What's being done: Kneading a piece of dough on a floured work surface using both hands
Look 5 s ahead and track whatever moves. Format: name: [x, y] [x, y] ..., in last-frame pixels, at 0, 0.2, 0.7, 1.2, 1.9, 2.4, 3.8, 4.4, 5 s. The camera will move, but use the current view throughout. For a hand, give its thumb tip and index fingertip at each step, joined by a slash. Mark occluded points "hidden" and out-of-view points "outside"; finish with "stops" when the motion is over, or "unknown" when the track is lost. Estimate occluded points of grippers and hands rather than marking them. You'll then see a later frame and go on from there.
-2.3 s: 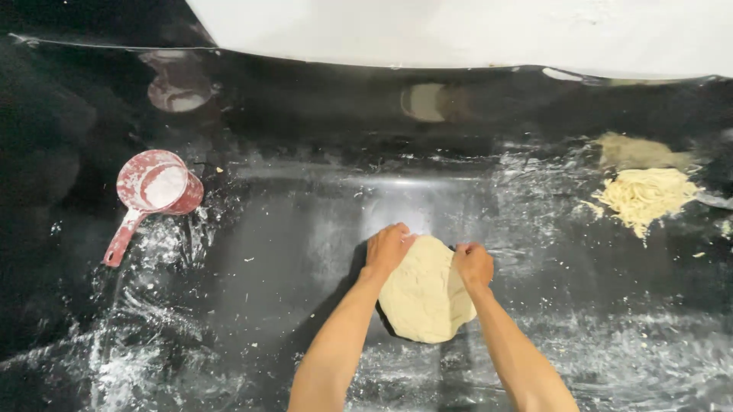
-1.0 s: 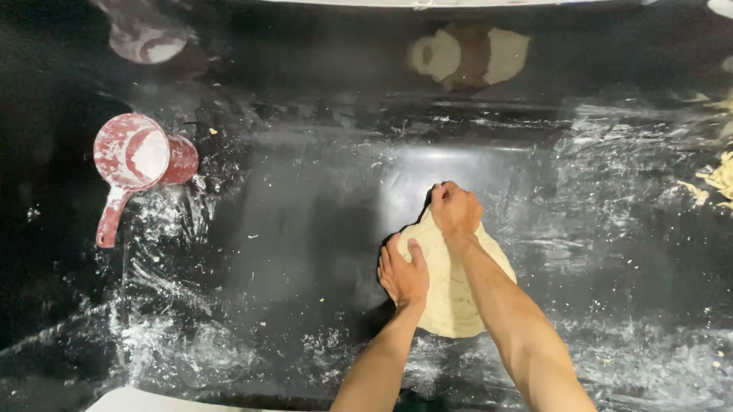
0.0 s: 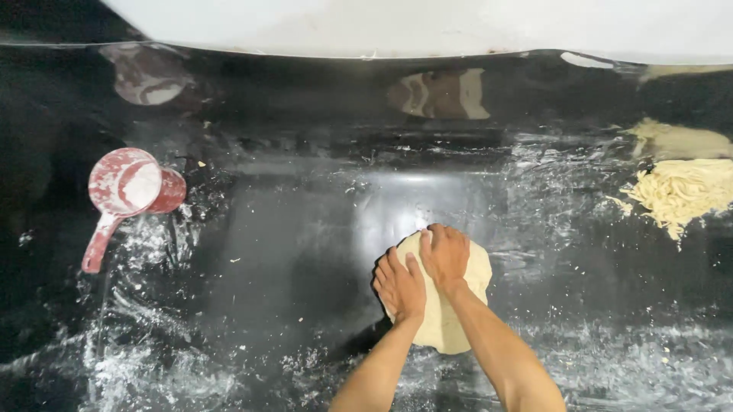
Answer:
large pale dough piece: [441, 292] [438, 287] [434, 285] [433, 306] [429, 299] [426, 301] [429, 300] [432, 311] [434, 301]
left hand: [409, 256]/[394, 250] [407, 254]/[394, 248] [407, 246]/[396, 249] [418, 255]/[403, 241] [400, 259]/[389, 251] [410, 256]/[399, 249] [404, 271]/[388, 265] [417, 269]/[396, 253] [416, 260]/[400, 247]
right hand: [424, 232]/[430, 233] [421, 225]/[429, 233] [425, 209]/[431, 225] [478, 262]/[481, 266] [419, 233]/[426, 244] [451, 224]/[448, 233] [445, 212]/[443, 231] [436, 255]/[444, 246] [422, 224]/[430, 240]

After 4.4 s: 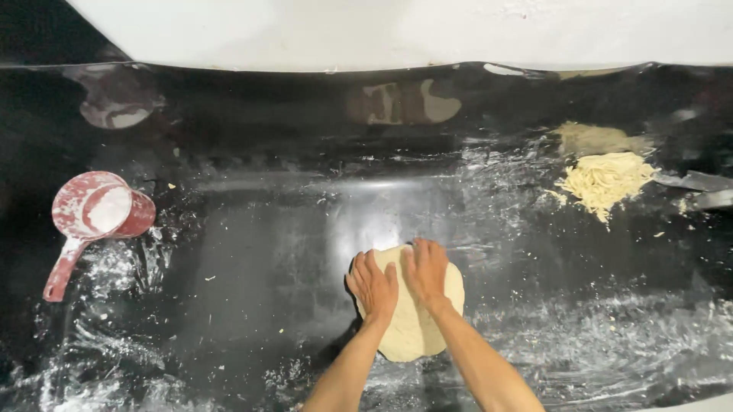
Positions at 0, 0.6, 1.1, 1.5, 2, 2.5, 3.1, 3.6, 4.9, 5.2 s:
left hand: [392, 265]/[371, 252] [390, 257]/[374, 247] [407, 261]/[400, 241] [377, 275]/[359, 269] [376, 270]/[360, 264] [391, 263]/[365, 254] [395, 236]/[389, 246] [401, 228]/[391, 237] [395, 252]/[381, 233] [373, 299]/[334, 283]
right hand: [407, 250]/[414, 242] [392, 226]/[401, 241] [458, 257]/[455, 267] [394, 253]/[400, 251] [398, 236]/[400, 246] [408, 249]/[404, 247] [423, 263]/[420, 253] [425, 256]/[422, 258] [418, 270]/[428, 271] [424, 293]/[443, 277]

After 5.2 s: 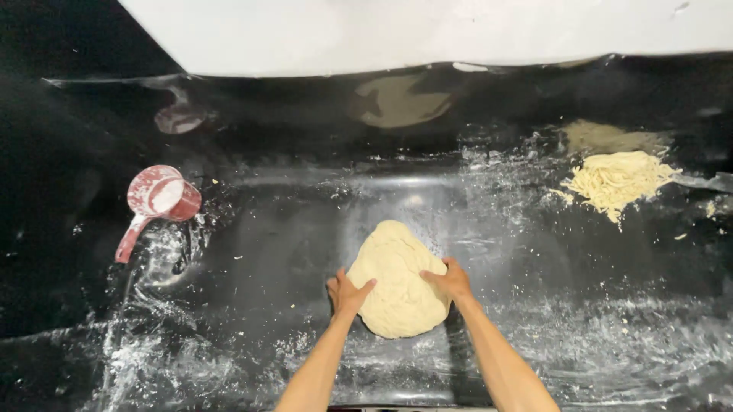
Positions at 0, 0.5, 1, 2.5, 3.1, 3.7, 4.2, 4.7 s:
large pale dough piece: [397, 284] [395, 284] [375, 252] [379, 279] [377, 284] [370, 269] [367, 263] [361, 259]
left hand: [375, 282]/[343, 268] [371, 291]/[357, 284] [329, 256]/[322, 246] [340, 261]/[328, 285] [345, 249]/[327, 261] [347, 229]/[329, 239] [344, 226]/[324, 226] [358, 254]/[321, 269]
right hand: [419, 275]/[441, 265] [413, 294]/[427, 272] [412, 264]/[424, 248] [395, 318]/[404, 308] [383, 339]/[394, 325] [378, 325]/[394, 314] [379, 310]/[394, 313] [375, 250]/[386, 250]

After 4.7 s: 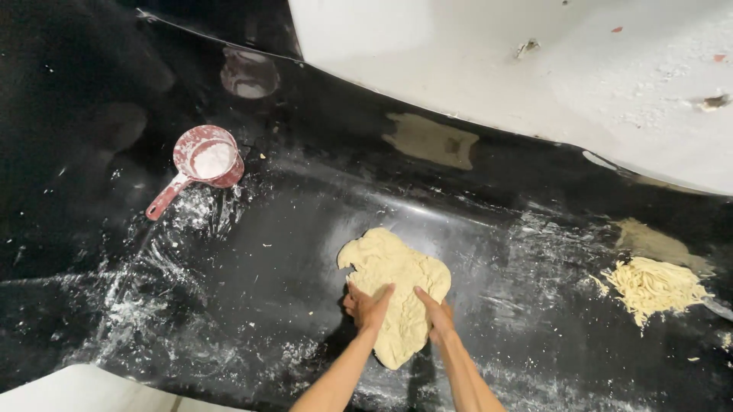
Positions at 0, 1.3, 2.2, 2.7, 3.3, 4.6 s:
large pale dough piece: [395, 291] [401, 320] stops
left hand: [394, 285]/[347, 284] [410, 283]/[369, 252] [419, 293]/[371, 262] [426, 302]/[380, 262] [424, 305]/[384, 255] [357, 361]/[341, 352]
right hand: [416, 290]/[421, 289] [417, 378]/[425, 359] [430, 319]/[440, 330] [413, 317]/[438, 312] [429, 352]/[429, 348] [348, 309]/[375, 283]

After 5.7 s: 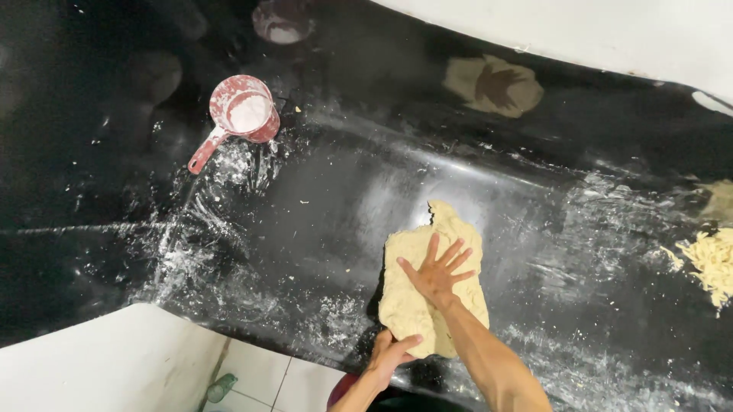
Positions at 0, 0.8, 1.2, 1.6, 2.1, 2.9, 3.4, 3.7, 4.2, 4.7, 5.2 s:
large pale dough piece: [434, 286] [432, 284] [432, 289] [433, 291] [432, 296] [434, 289] [433, 290] [433, 286] [431, 298] [433, 316] [432, 317]
left hand: [421, 337]/[412, 330] [415, 250]/[408, 211] [437, 226]/[452, 201] [443, 236]/[435, 229] [438, 257]/[436, 232] [438, 238]/[439, 222] [431, 249]/[432, 226] [432, 238]/[436, 224] [426, 252]/[430, 237] [420, 300]/[433, 297] [425, 337]/[431, 332]
right hand: [395, 258]/[438, 236] [472, 256]/[491, 236] [461, 245]/[473, 216] [455, 251]/[457, 232] [444, 252]/[452, 237] [452, 240]/[454, 223] [455, 257]/[457, 230] [458, 248]/[458, 227] [458, 265]/[460, 247] [480, 326]/[469, 312] [477, 355]/[464, 343]

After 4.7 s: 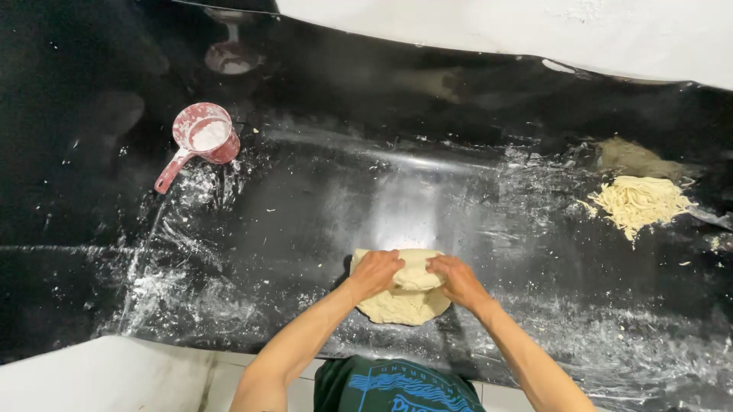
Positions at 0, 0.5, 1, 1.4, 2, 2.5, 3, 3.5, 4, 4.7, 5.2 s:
large pale dough piece: [401, 285] [401, 290] [403, 289] [401, 286] [402, 284] [407, 291] [409, 241] [410, 226] stops
left hand: [388, 275]/[398, 270] [399, 311]/[403, 304] [394, 270]/[386, 253] [382, 256]/[377, 261] [381, 257]/[376, 261] [383, 258]/[378, 266] [400, 198]/[393, 207] [421, 199]/[418, 197] [419, 203]/[418, 194] [383, 186]/[379, 194] [382, 188]/[381, 194]
right hand: [441, 283]/[429, 272] [446, 316]/[432, 305] [445, 308]/[430, 311] [431, 256]/[438, 255] [433, 258]/[439, 256] [444, 263]/[442, 268] [440, 220]/[450, 222] [437, 212]/[447, 206] [420, 204]/[420, 200] [417, 198]/[419, 196] [387, 190]/[394, 196]

